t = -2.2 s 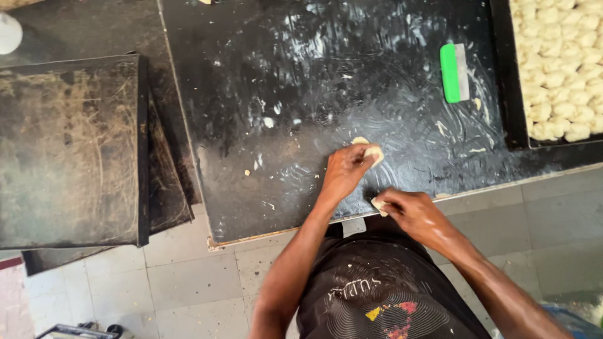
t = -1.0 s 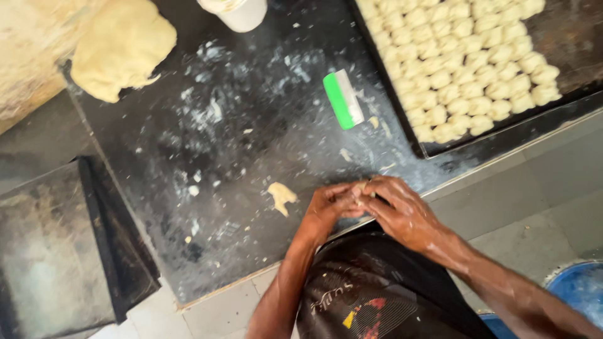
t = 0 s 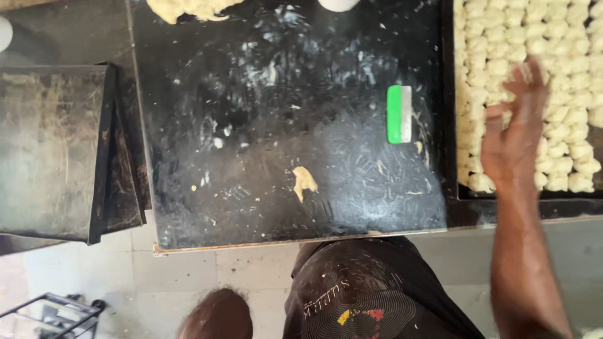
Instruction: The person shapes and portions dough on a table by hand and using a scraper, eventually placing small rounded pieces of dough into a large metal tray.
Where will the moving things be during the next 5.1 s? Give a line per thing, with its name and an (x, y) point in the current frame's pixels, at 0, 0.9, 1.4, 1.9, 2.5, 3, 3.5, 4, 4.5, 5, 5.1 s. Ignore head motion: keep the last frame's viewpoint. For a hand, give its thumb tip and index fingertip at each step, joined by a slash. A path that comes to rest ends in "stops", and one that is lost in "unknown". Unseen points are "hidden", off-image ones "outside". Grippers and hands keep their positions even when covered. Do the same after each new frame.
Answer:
large mass of dough: (191, 8) (191, 8) (191, 8) outside (249, 73) (290, 123) (295, 122) (295, 122) (303, 125) (299, 116) (302, 116)
irregular dough scrap: (303, 182) (282, 184) (150, 35) hidden hidden hidden hidden hidden hidden hidden hidden
left hand: (228, 277)/(236, 238) (48, 272)/(69, 228) (131, 102)/(131, 98) outside (183, 50)/(157, 19) (278, 164)/(267, 125) (231, 144)/(225, 123) (196, 111)/(211, 94) (294, 161)/(283, 104) (280, 187)/(286, 143) (252, 143)/(260, 125)
right hand: (503, 98)/(515, 71) (272, 193)/(276, 177) outside outside (252, 33)/(265, 35) (292, 146)/(291, 138) (332, 17)/outside outside (288, 137)/(296, 100) (296, 170)/(285, 131) (336, 123)/(336, 128)

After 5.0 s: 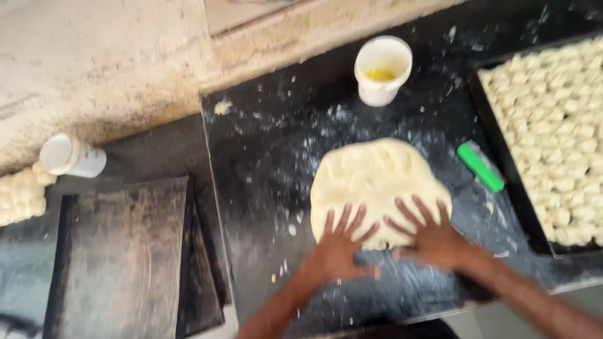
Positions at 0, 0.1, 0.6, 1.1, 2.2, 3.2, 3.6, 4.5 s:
large mass of dough: (380, 193) (378, 193) (379, 207) (382, 245) (365, 224) (348, 196) (352, 208) (331, 187)
left hand: (374, 272)/(372, 222) (339, 225)/(343, 205) (340, 203)/(332, 181) (319, 249)/(317, 222) (354, 237)/(337, 189) (355, 296)/(338, 229) (351, 210)/(331, 167) (327, 225)/(308, 188)
right hand: (393, 252)/(381, 212) (425, 198)/(417, 202) (394, 193)/(398, 177) (444, 220)/(429, 196) (343, 229)/(335, 185) (368, 276)/(363, 228) (341, 182)/(348, 166) (337, 265)/(334, 225)

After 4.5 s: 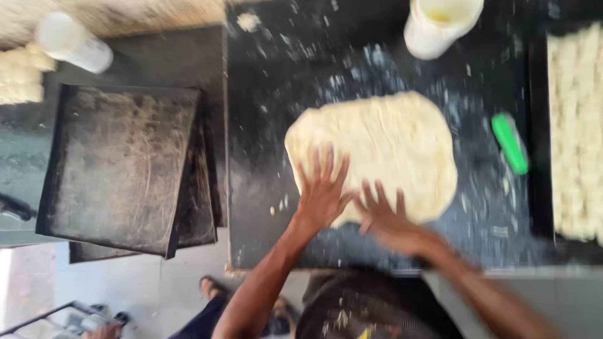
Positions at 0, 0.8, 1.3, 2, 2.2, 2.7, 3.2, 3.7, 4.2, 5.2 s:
green-handled dough scraper: (511, 143) (511, 143) (511, 143) (511, 143) (511, 143) (511, 143) (511, 143) (511, 143) (520, 142) (287, 153)
large mass of dough: (372, 160) (399, 166) (399, 166) (380, 172) (378, 170) (388, 167) (384, 168) (385, 178) (379, 166) (379, 166)
left hand: (360, 196)/(347, 157) (383, 222)/(383, 190) (384, 206)/(387, 188) (367, 214)/(353, 171) (368, 168)/(350, 123) (399, 234)/(397, 180) (358, 231)/(338, 179) (380, 224)/(366, 181) (291, 192)/(282, 171) (273, 163)/(269, 145)
right hand: (364, 236)/(364, 197) (416, 54)/(444, 51) (423, 51)/(448, 51) (368, 207)/(360, 175) (362, 155)/(356, 124) (405, 214)/(406, 170) (397, 219)/(404, 177) (427, 210)/(446, 167) (506, 150)/(516, 141) (302, 173)/(303, 152)

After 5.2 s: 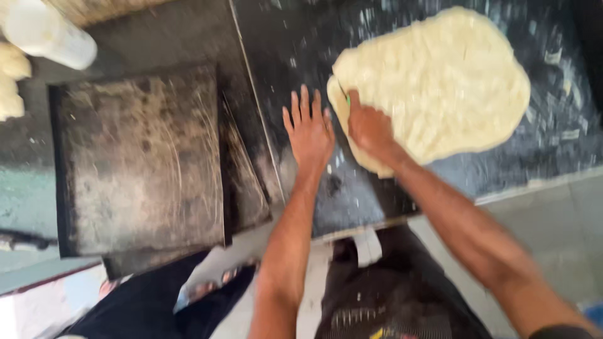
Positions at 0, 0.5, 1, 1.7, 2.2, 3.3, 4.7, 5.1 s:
green-handled dough scraper: (348, 99) (345, 34) hidden hidden hidden (439, 80) hidden (475, 59)
left hand: (327, 115)/(317, 95) (323, 105)/(315, 85) (325, 104)/(316, 84) (329, 103)/(323, 83) (328, 98)/(323, 78) stops
right hand: (360, 119)/(356, 96) (353, 50)/(351, 24) (382, 127)/(377, 105) (395, 97)/(393, 77) (403, 38)/(402, 20) (434, 75)/(432, 50) (476, 40)/(475, 17) (466, 38)/(469, 11)

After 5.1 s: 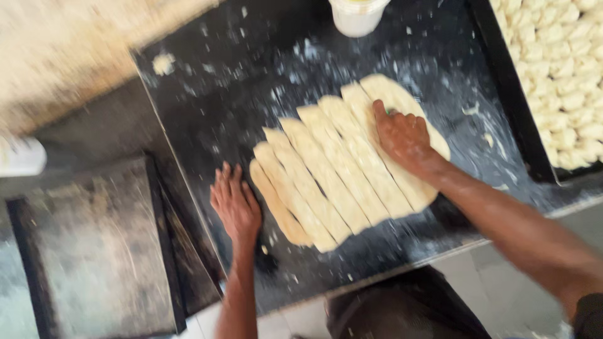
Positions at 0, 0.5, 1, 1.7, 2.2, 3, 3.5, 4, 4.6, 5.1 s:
green-handled dough scraper: (390, 113) hidden hidden hidden (461, 61) stops
long dough strip: (325, 176) (325, 176) (325, 176) (325, 176) (325, 176) (339, 199) (441, 238) (392, 228) (427, 220) (409, 226)
left hand: (245, 182)/(238, 165) (243, 184)/(236, 167) (243, 187)/(236, 170) (238, 185)/(231, 168) (239, 182)/(231, 166) (268, 190)/(240, 171) (364, 258)/(382, 227) (457, 224)/(451, 187) (419, 239)/(414, 226) (350, 271)/(349, 255)
right hand: (375, 97)/(372, 70) (404, 129)/(404, 117) (398, 98)/(396, 82) (404, 67)/(415, 40) (297, 240)/(278, 187) (323, 193)/(316, 164) (508, 237)/(480, 233) (474, 219)/(449, 203) (445, 273)/(455, 202) (359, 306)/(369, 244)

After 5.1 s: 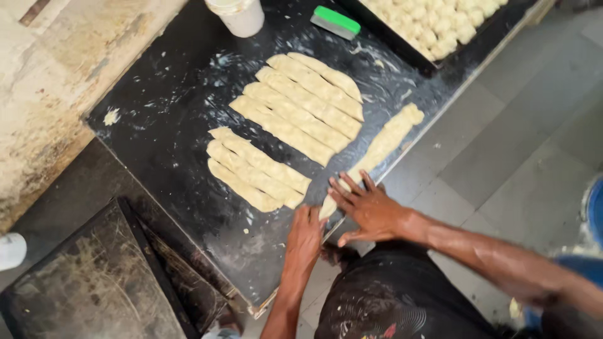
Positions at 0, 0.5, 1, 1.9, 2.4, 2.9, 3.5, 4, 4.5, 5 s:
green-handled dough scraper: (335, 23) (335, 23) (325, 41) (272, 199) (324, 155) (365, 110) (389, 80) (336, 64) (312, 69) (312, 69)
long dough strip: (369, 161) (362, 166) (355, 161) (340, 176) (353, 169) stops
small cut dough piece: hidden hidden hidden (271, 242) (278, 257) (290, 232) (310, 205) (331, 174) (341, 151) (345, 166)
small dough bit: hidden hidden hidden hidden hidden hidden hidden (409, 109) (409, 91) (353, 161)
left hand: (328, 217)/(321, 203) (311, 242)/(291, 216) (297, 241)/(287, 216) (267, 244)/(266, 233) (281, 263)/(272, 246) (296, 237)/(280, 219) (315, 210)/(305, 192) (337, 174)/(330, 160) (345, 152)/(335, 142) (351, 179)/(334, 148)
right hand: (343, 242)/(334, 185) (309, 161)/(300, 146) (317, 46)/(321, 33) (276, 203)/(267, 188) (324, 166)/(320, 149) (358, 122)/(357, 106) (387, 86)/(385, 62) (366, 66)/(352, 49) (424, 100)/(415, 92) (350, 156)/(348, 143)

